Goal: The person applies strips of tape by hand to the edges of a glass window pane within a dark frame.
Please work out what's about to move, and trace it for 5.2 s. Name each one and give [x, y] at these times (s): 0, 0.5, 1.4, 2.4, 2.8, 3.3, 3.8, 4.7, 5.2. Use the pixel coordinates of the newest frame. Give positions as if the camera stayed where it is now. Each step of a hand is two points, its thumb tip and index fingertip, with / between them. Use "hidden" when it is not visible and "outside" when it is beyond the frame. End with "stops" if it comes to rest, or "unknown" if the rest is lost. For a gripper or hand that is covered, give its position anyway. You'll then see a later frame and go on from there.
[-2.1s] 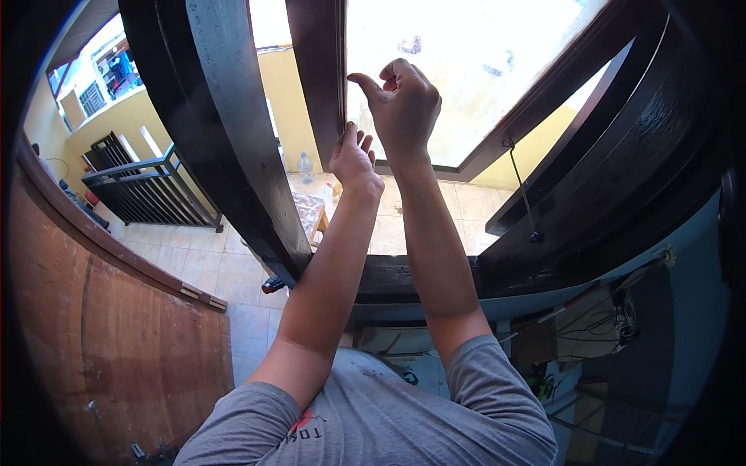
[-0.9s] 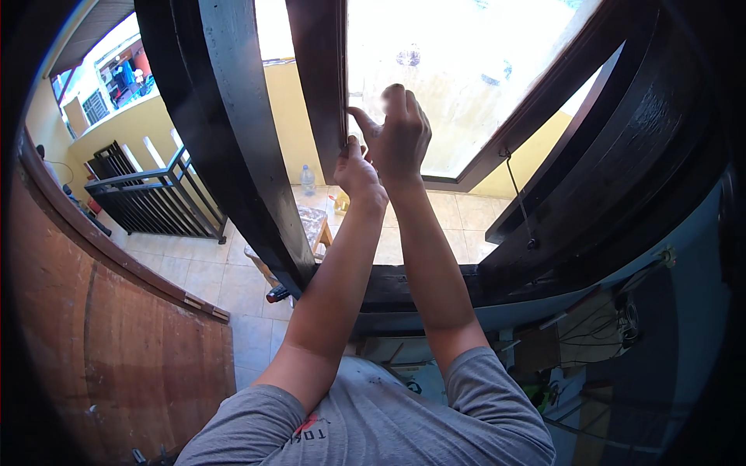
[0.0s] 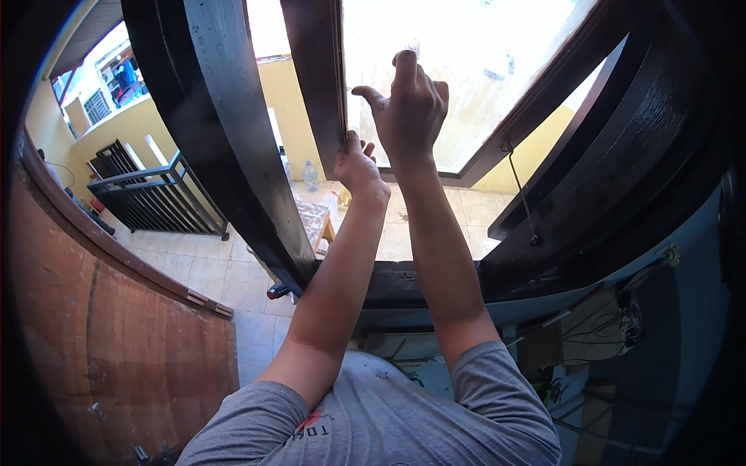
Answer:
roll of masking tape: hidden hidden hidden [295, 287] [295, 287] [304, 286] [264, 283] [231, 339] [260, 357]
left hand: [350, 131]/[355, 134] [350, 142]/[361, 150] [384, 257]/[402, 260] [216, 336]/[240, 332] [245, 321]/[243, 311] [306, 307]/[295, 263] [272, 297]/[261, 264] [241, 356]/[238, 345] [278, 363]/[278, 354]
right hand: [360, 92]/[394, 73] [360, 123]/[390, 88] [351, 102]/[442, 52] [360, 112]/[437, 67] [379, 179]/[454, 155] [389, 340]/[425, 334] [307, 359]/[327, 345] [245, 351]/[247, 349] [300, 370]/[304, 374]

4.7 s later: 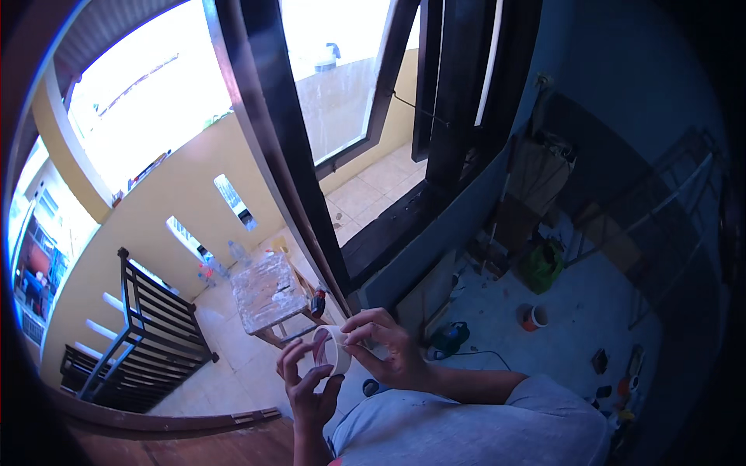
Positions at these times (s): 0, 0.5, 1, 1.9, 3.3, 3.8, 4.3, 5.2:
roll of masking tape: [331, 349] [362, 344] [351, 357] [297, 383] [289, 382] [316, 305] [327, 296] [327, 296]
short strip of masking tape: hidden [385, 329] [377, 328] hidden [456, 384] [471, 345] [461, 287] [425, 197]
left hand: [344, 373]/[333, 369] [376, 342]/[368, 339] [355, 346]/[354, 333] [300, 374]/[297, 374] [315, 389]/[312, 388] [327, 324]/[324, 313] [368, 329]/[363, 322] [416, 192]/[412, 188]
right hand: [348, 351]/[349, 345] [397, 321]/[403, 320] [394, 317]/[398, 314] [297, 394]/[287, 361] [455, 375]/[453, 375] [470, 350]/[473, 338] [466, 298]/[462, 274] [429, 210]/[431, 193]

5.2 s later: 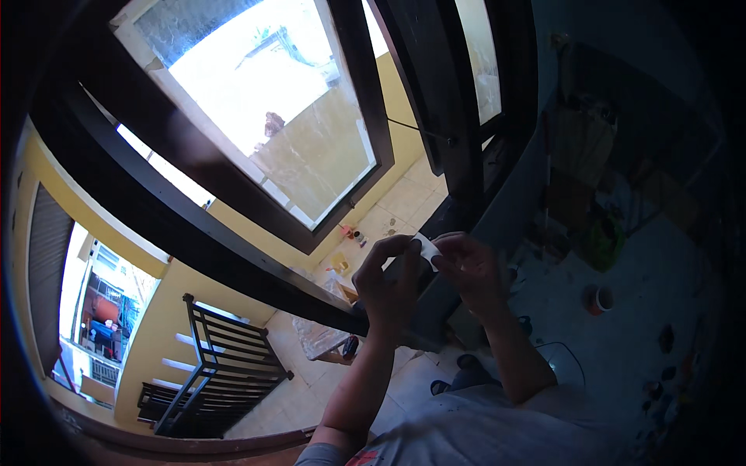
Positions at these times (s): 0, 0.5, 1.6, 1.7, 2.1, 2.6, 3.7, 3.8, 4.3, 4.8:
short strip of masking tape: [427, 247] [351, 134] [344, 117] stops
left hand: [413, 247]/[409, 241] [347, 120]/[338, 121] [340, 103]/[334, 104] stops
right hand: [434, 259]/[435, 237] [362, 143]/[362, 139] [350, 130]/[355, 138] [350, 128]/[356, 138] [350, 126]/[356, 139] [349, 127]/[356, 138] [348, 127]/[352, 134] [348, 126]/[352, 135] [346, 135]/[346, 137] [346, 131]/[346, 132]

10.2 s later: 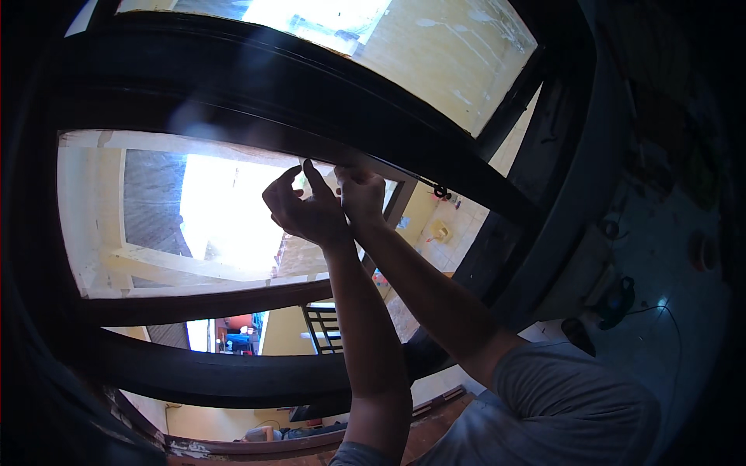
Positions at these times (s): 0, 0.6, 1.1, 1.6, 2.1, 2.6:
short strip of masking tape: [324, 169] [325, 168] [314, 169] [305, 169] stops
left hand: [306, 164]/[299, 173] [307, 165]/[299, 174] [290, 166]/[264, 181] [310, 229]/[296, 235] [492, 356]/[459, 350] [478, 383]/[463, 374]
right hand: [336, 166]/[338, 175] [339, 167]/[344, 174] [330, 177]/[334, 178] [338, 215]/[320, 167] [343, 215]/[322, 164] [357, 212]/[348, 161]

